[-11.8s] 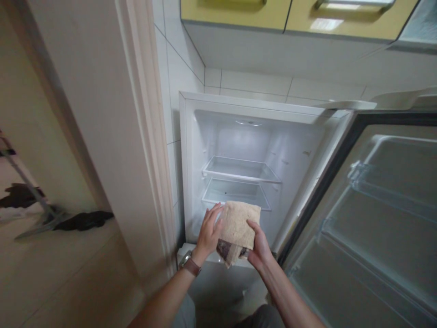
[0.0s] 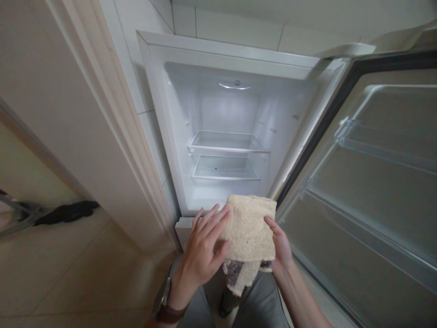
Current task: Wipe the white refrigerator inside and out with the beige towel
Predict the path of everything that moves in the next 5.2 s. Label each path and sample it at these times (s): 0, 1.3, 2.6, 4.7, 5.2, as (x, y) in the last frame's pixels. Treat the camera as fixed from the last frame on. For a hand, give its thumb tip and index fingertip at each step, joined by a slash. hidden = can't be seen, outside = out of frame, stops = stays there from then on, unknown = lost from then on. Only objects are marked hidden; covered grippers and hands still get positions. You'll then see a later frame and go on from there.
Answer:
beige towel: (249, 238) (235, 261) (236, 266) (234, 260) (237, 239)
left hand: (226, 239)/(232, 212) (220, 223)/(227, 229) (224, 230)/(228, 233) (215, 232)/(225, 234) (222, 254)/(224, 245)
right hand: (261, 219)/(245, 213) (247, 237)/(242, 235) (248, 243)/(243, 240) (245, 242)/(242, 236) (251, 237)/(245, 232)

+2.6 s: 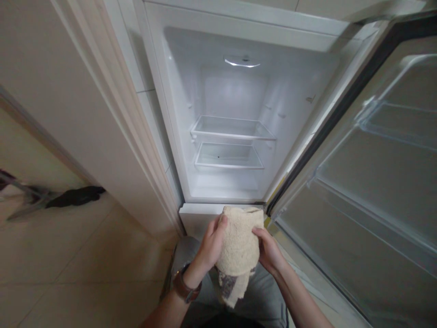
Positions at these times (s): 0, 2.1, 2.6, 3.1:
beige towel: (240, 249) (238, 243) (241, 225) (238, 230)
left hand: (228, 215)/(231, 218) (219, 217)/(229, 220) (226, 237)/(228, 230) (229, 238)/(226, 225)

